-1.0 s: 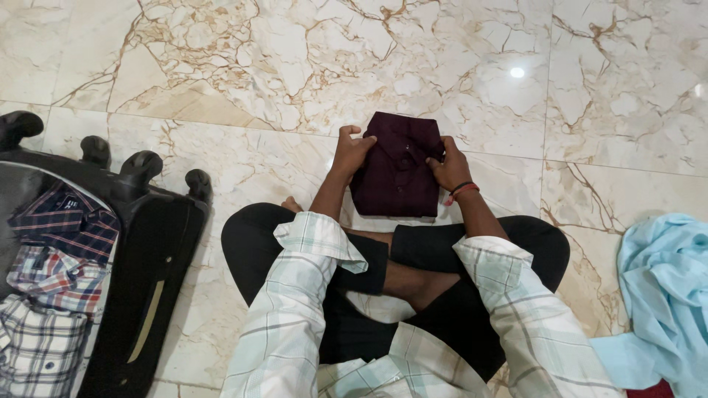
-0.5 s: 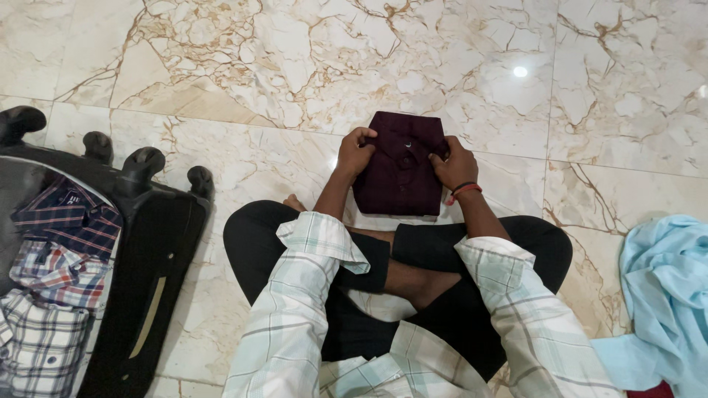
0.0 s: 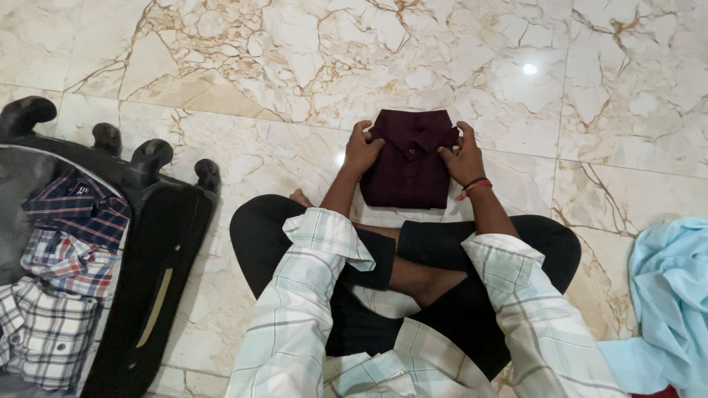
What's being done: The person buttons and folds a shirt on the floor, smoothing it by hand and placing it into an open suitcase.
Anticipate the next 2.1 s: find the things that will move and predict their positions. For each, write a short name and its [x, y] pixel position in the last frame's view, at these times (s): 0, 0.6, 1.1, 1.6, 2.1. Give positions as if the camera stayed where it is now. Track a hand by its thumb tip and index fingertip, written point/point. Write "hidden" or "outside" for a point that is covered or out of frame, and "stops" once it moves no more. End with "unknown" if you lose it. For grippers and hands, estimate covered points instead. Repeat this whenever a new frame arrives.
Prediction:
left hand: [382, 142]/[371, 122] [373, 145]/[370, 128] [393, 148]/[382, 120] [403, 151]/[388, 119] [401, 143]/[371, 111]
right hand: [441, 148]/[456, 122] [436, 153]/[451, 126] [428, 146]/[450, 120] [403, 152]/[417, 125] [401, 140]/[427, 112]

